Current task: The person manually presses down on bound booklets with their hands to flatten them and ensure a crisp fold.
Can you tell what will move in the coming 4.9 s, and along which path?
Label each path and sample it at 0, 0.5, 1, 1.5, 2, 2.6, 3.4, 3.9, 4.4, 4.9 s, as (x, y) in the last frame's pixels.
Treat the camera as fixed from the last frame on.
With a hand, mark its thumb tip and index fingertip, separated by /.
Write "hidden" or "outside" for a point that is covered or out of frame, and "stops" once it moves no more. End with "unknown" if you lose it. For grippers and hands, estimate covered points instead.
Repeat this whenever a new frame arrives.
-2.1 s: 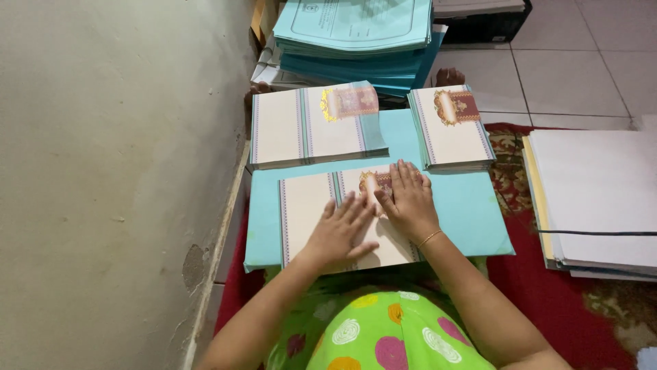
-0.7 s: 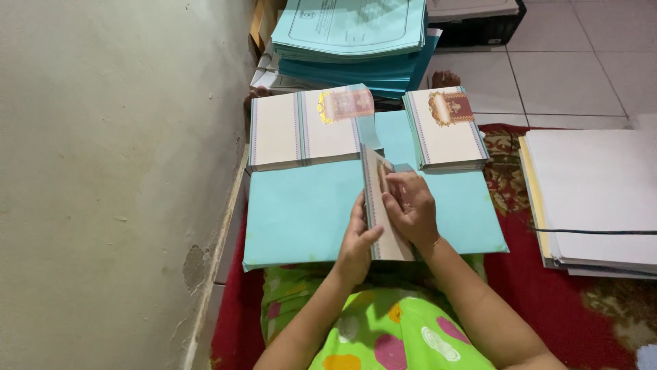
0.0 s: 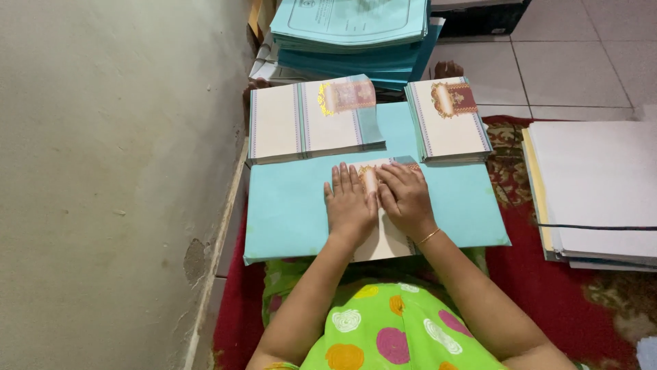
left hand: (374, 194)/(353, 168) (383, 225)/(369, 192) (390, 241)/(373, 205) (384, 233)/(364, 198) (375, 200)/(351, 174) (374, 198)/(351, 173) (386, 240)/(367, 204) (380, 222)/(358, 192) (375, 195)/(351, 171) (384, 252)/(391, 219)
right hand: (381, 186)/(375, 172) (377, 188)/(375, 168) (376, 187)/(375, 168) (376, 188)/(375, 168) (377, 189)/(376, 169) (376, 189)/(375, 169) (378, 187)/(375, 168) (377, 188)/(375, 169) (377, 189)/(375, 170) (453, 162)/(431, 147)

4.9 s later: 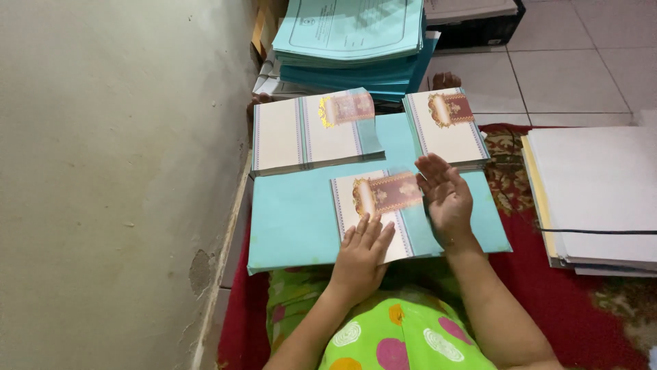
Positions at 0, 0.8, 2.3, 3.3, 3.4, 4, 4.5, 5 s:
left hand: (388, 259)/(394, 225) (313, 226)/(333, 179) (390, 242)/(346, 199) (389, 232)/(346, 197) (397, 256)/(350, 213) (393, 246)/(348, 206) (384, 213)/(348, 183) (379, 195)/(345, 170)
right hand: (454, 169)/(432, 154) (395, 199)/(398, 164) (362, 214)/(352, 191) (365, 215)/(354, 194) stops

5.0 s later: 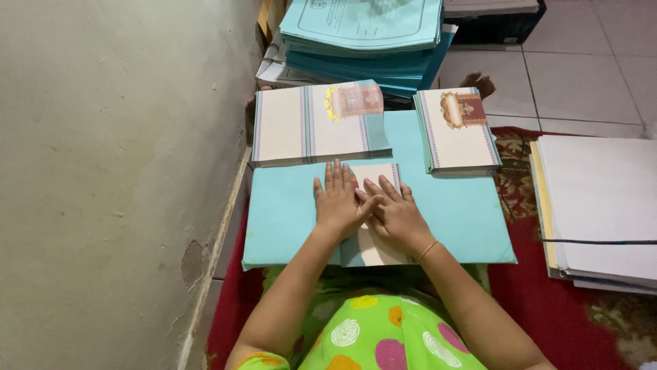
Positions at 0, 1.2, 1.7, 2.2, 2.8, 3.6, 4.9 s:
cream invitation booklet with maroon and gold emblem: (372, 214) (372, 213) (374, 217) (358, 222) stops
left hand: (383, 197)/(347, 168) (383, 202)/(348, 168) (384, 257)/(344, 221) (355, 224)/(343, 192) (357, 225)/(325, 195) (364, 228)/(354, 198) (360, 225)/(325, 195)
right hand: (365, 215)/(357, 196) (366, 216)/(356, 195) (367, 211)/(368, 191) (350, 226)/(349, 198) (358, 217)/(385, 187) (348, 235)/(355, 199) (356, 224)/(376, 190)

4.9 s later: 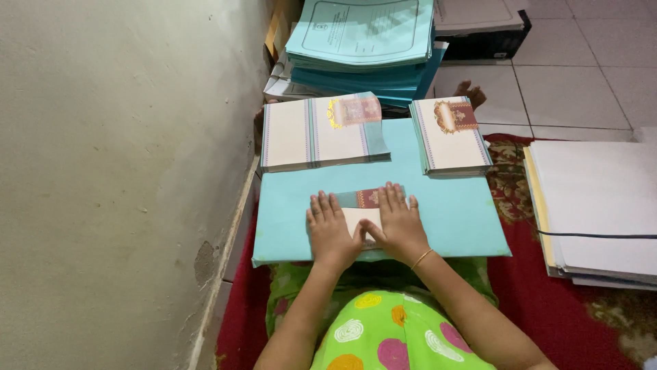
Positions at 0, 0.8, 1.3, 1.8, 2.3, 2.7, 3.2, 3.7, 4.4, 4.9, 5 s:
cream invitation booklet with maroon and gold emblem: (362, 219) (362, 219) (374, 251) (372, 216) stops
left hand: (364, 223)/(332, 197) (361, 222)/(320, 201) (316, 279)/(333, 240) (348, 218)/(324, 187) (372, 211)/(358, 189) (369, 211)/(357, 189) (369, 211)/(356, 189) (367, 211)/(357, 188) (370, 211)/(357, 189) (401, 254)/(396, 224) (384, 239)/(384, 211)
right hand: (361, 222)/(378, 191) (373, 218)/(395, 191) (433, 258)/(413, 236) (412, 210)/(427, 183) (383, 203)/(401, 185) (382, 207)/(391, 183) (374, 224)/(388, 191) (363, 250)/(371, 210) (375, 220)/(391, 190) (380, 211)/(392, 187) (381, 211)/(393, 187)

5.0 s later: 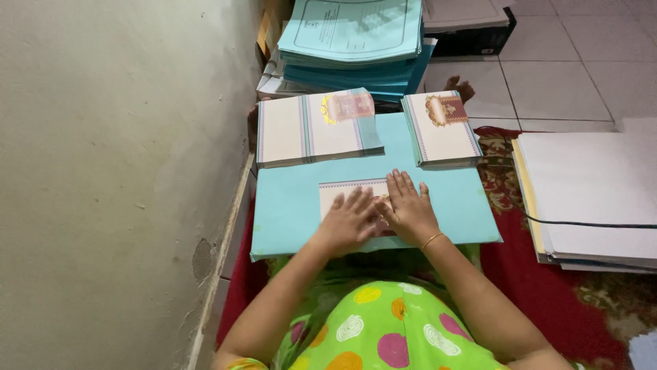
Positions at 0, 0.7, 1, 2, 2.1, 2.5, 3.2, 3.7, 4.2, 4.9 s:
left hand: (379, 229)/(378, 201) (388, 233)/(372, 194) (356, 198)/(334, 176) (370, 203)/(346, 180) (388, 222)/(381, 195) (383, 218)/(367, 190) (354, 198)/(335, 176) (352, 199)/(335, 178) (353, 198)/(335, 177) (364, 213)/(360, 186)
right hand: (375, 202)/(387, 178) (375, 202)/(387, 179) (374, 203)/(386, 178) (383, 198)/(386, 177) (383, 199)/(386, 177) (381, 199)/(385, 178) (382, 198)/(385, 177) (386, 197)/(393, 174) (370, 207)/(378, 181) (388, 196)/(394, 174)

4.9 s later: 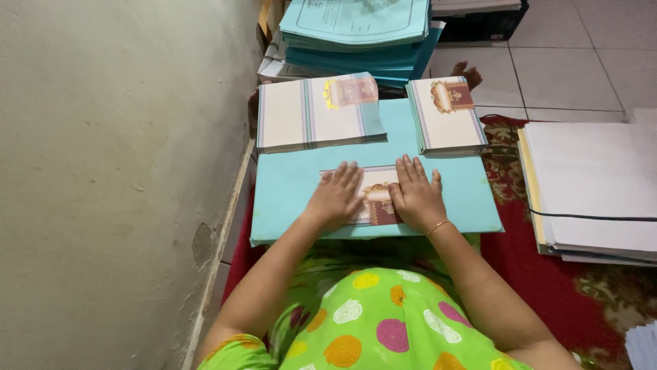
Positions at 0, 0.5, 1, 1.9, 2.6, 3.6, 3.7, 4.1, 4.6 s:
cream invitation booklet with maroon and gold emblem: (370, 196) (367, 197) (367, 196) (367, 188) (383, 171) (409, 189) (422, 158) (445, 109) (442, 110)
left hand: (365, 201)/(362, 174) (354, 185)/(337, 160) (341, 191)/(326, 169) (317, 187)/(292, 170) (369, 190)/(333, 166) (384, 162)/(380, 127) (381, 139)/(361, 106) (441, 152)/(426, 123) (430, 146)/(426, 128)
right hand: (390, 184)/(396, 162) (390, 184)/(396, 162) (389, 185)/(396, 162) (397, 175)/(405, 184) (408, 189)/(414, 170) (435, 164)/(422, 160) (462, 140)/(456, 129) (466, 119)/(478, 107) (459, 123)/(474, 111)

